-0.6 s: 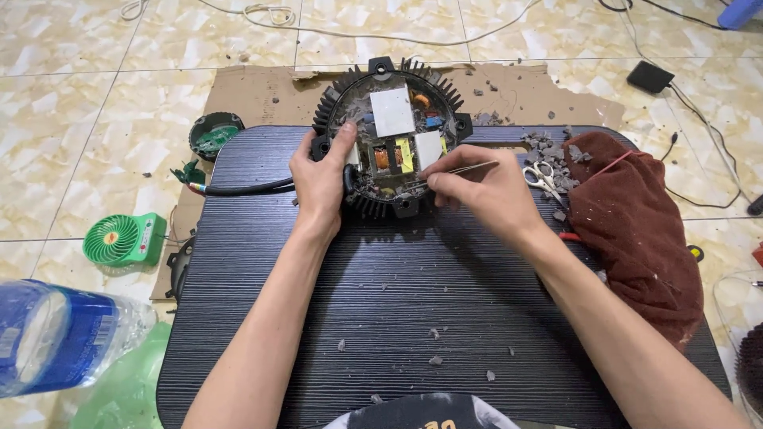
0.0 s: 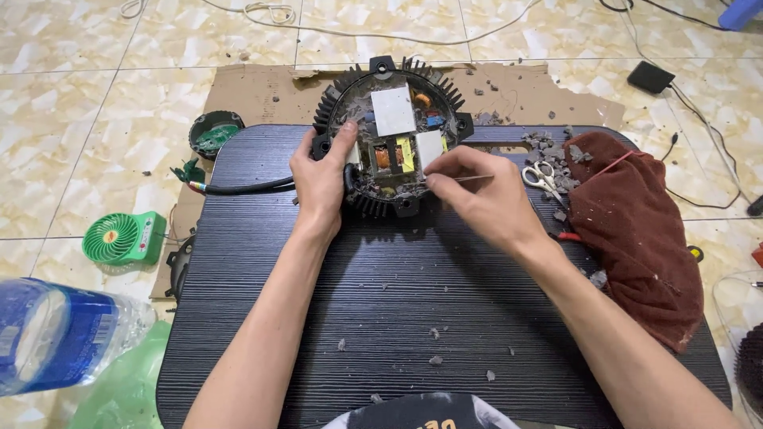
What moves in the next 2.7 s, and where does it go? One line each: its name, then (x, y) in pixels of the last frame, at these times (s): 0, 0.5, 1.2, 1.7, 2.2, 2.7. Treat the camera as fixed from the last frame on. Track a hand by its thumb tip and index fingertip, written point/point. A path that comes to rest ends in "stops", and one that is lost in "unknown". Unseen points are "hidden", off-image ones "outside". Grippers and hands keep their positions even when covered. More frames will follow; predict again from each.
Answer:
thin metal tweezers: (449, 180) (438, 184) (438, 190) (431, 202) (434, 196) (435, 204)
right hand: (430, 180)/(426, 171) (424, 189)/(420, 184) (416, 195)/(415, 191) (413, 195)/(406, 191) (416, 194)/(409, 191) (413, 198)/(404, 196)

